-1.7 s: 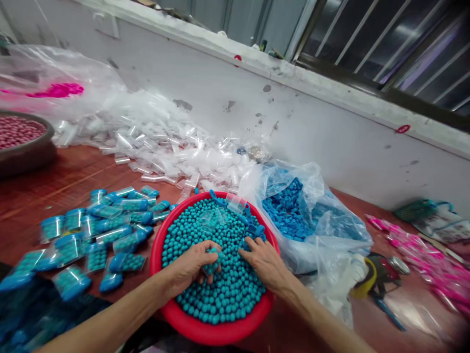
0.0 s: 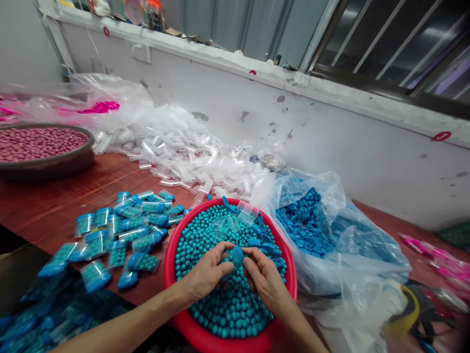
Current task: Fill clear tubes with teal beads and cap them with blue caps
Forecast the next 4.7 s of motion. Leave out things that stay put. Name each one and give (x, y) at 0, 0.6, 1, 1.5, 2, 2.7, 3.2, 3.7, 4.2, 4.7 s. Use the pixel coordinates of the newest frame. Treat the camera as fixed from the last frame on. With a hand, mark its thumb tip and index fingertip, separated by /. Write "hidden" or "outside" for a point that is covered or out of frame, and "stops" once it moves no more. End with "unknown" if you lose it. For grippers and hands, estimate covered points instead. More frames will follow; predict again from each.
clear plastic tube: (228, 265) (233, 266) (232, 274) (231, 264) (231, 274) hidden hidden hidden hidden hidden
blue cap: (238, 255) (241, 257) (238, 268) (238, 260) (236, 260) hidden hidden hidden hidden hidden
clear plastic tube: hidden hidden hidden hidden hidden hidden hidden (229, 218) (234, 255) (232, 255)
left hand: (236, 266)/(238, 252) (240, 268)/(239, 246) (239, 271)/(240, 262) (237, 264)/(236, 247) (239, 267)/(242, 256) (163, 221)/(164, 202) (204, 230)/(211, 215) (218, 224)/(221, 221) (235, 267)/(236, 262) (236, 253)/(235, 252)
right hand: (245, 257)/(237, 252) (247, 260)/(235, 259) (244, 276)/(239, 289) (246, 260)/(244, 244) (224, 293)/(233, 253) (228, 253)/(226, 235) (219, 219)/(219, 219) unknown

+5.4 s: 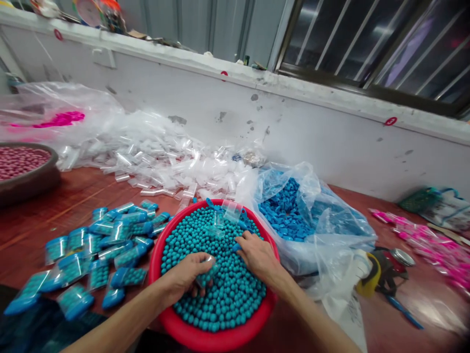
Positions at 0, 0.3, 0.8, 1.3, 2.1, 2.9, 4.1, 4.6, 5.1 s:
clear plastic tube: (206, 273) (209, 269) (206, 267) (212, 265) (215, 270) (214, 270) hidden hidden hidden
blue cap: (236, 247) (236, 237) (215, 259) (221, 259) (221, 263) (218, 258) hidden hidden hidden
clear plastic tube: hidden hidden hidden hidden hidden hidden (215, 226) (201, 257) (219, 256)
left hand: (219, 258)/(215, 266) (215, 259)/(217, 253) (215, 258)/(216, 255) (216, 268)/(220, 258) (221, 267)/(224, 256) (218, 266)/(222, 246) (167, 236)/(170, 226) (210, 259)/(205, 267) (227, 260)/(226, 260)
right hand: (237, 254)/(236, 252) (232, 241)/(230, 240) (219, 265)/(211, 258) (223, 268)/(219, 259) (227, 273)/(227, 285) (209, 299)/(215, 250) (220, 236)/(219, 235) (220, 279)/(216, 269) (230, 256)/(224, 252)

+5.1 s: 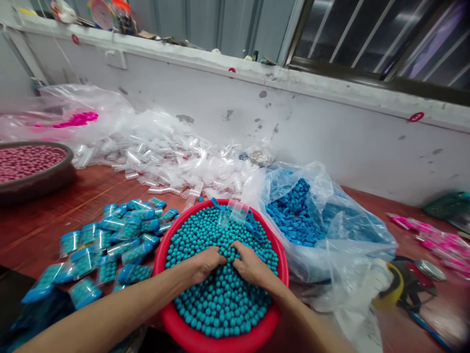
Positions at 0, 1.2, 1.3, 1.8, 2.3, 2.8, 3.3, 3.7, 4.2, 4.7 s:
clear plastic tube: (225, 257) (221, 273) (220, 273) (214, 269) (219, 272) (219, 272) (219, 270) stops
blue cap: hidden hidden hidden (246, 248) (226, 260) (226, 259) (225, 259) stops
left hand: (232, 262)/(232, 262) (227, 264)/(224, 263) (227, 263)/(223, 260) (222, 263)/(219, 259) (226, 272)/(224, 266) (227, 270)/(229, 254) (224, 271)/(227, 249) (223, 271)/(226, 249) (221, 267)/(224, 253) (223, 267)/(226, 254)
right hand: (236, 258)/(229, 254) (234, 269)/(231, 270) (234, 271)/(229, 275) (249, 253)/(247, 251) (231, 263)/(222, 258) (232, 260)/(224, 258) (232, 262)/(222, 260) (231, 264)/(223, 261) (226, 269)/(214, 264) (230, 258)/(234, 243)

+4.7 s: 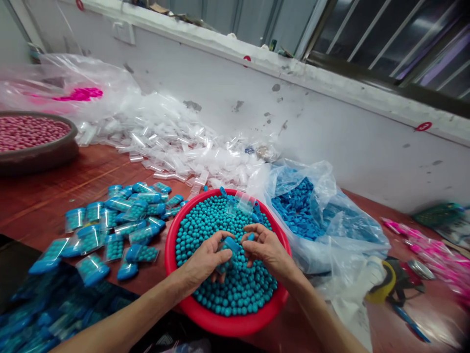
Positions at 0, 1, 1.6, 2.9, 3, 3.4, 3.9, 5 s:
blue cap: (231, 244) (228, 241) (222, 241) hidden hidden hidden hidden hidden
bunch of blue caps: hidden hidden hidden (235, 193) (243, 206) (246, 239) (256, 237) (260, 250)
clear plastic tube: hidden hidden hidden (230, 218) (230, 218) (238, 215) (240, 234) (239, 240)
left hand: (234, 251)/(235, 240) (234, 251)/(236, 234) (233, 244)/(231, 240) (217, 210)/(214, 207) (226, 211)/(218, 210) (237, 214)/(231, 212) (242, 239)/(239, 241) (246, 241)/(246, 239)
right hand: (242, 243)/(244, 230) (214, 278)/(230, 230) (215, 270)/(219, 236) (236, 200)/(237, 199) (245, 213)/(246, 212) (248, 248)/(247, 247) (261, 242)/(257, 231) (270, 252)/(259, 246)

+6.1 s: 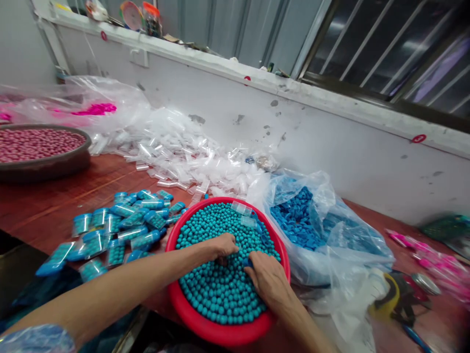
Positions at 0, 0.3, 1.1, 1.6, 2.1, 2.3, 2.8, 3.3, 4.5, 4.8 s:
clear plastic tube: (231, 255) (233, 254) (230, 254) (230, 257) (232, 261) (230, 251) (231, 263) (174, 218) hidden hidden
blue cap: (250, 262) (254, 249) (237, 248) (236, 252) (239, 255) (236, 248) (231, 250) (183, 216) hidden hidden
clear plastic tube: hidden (248, 222) (248, 222) (248, 222) (248, 222) (248, 222) (248, 222) (248, 222) (232, 248) (226, 250)
left hand: (243, 254)/(238, 250) (240, 248)/(238, 249) (235, 255)/(235, 239) (235, 255)/(236, 244) (234, 260)/(240, 248) (234, 256)/(238, 238) (239, 258)/(241, 253) (183, 224)/(186, 212) (233, 254)/(237, 252) (237, 248)/(235, 245)
right hand: (250, 269)/(250, 267) (256, 248)/(250, 245) (242, 251)/(233, 254) (240, 257)/(232, 263) (248, 249)/(245, 236) (238, 257)/(239, 234) (220, 284)/(232, 236) (247, 239)/(245, 222) (241, 253)/(236, 249) (258, 249)/(252, 238)

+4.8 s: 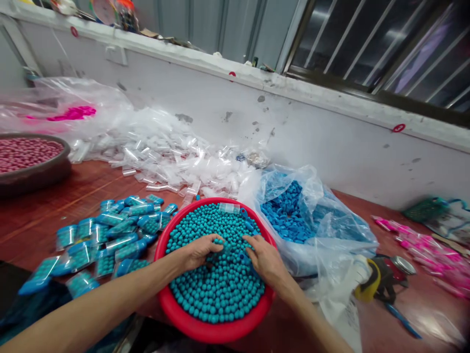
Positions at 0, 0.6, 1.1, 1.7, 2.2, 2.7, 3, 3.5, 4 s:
blue cap: hidden hidden (223, 239) (221, 239) (224, 241) (223, 246) (223, 244) (222, 246) (221, 248)
right hand: (247, 248)/(242, 237) (234, 257)/(230, 245) (228, 242)/(223, 236) (224, 243)/(218, 240) (227, 247)/(223, 239) (231, 247)/(226, 244) (228, 246)/(226, 248) (228, 249)/(225, 255) (226, 254)/(221, 254)

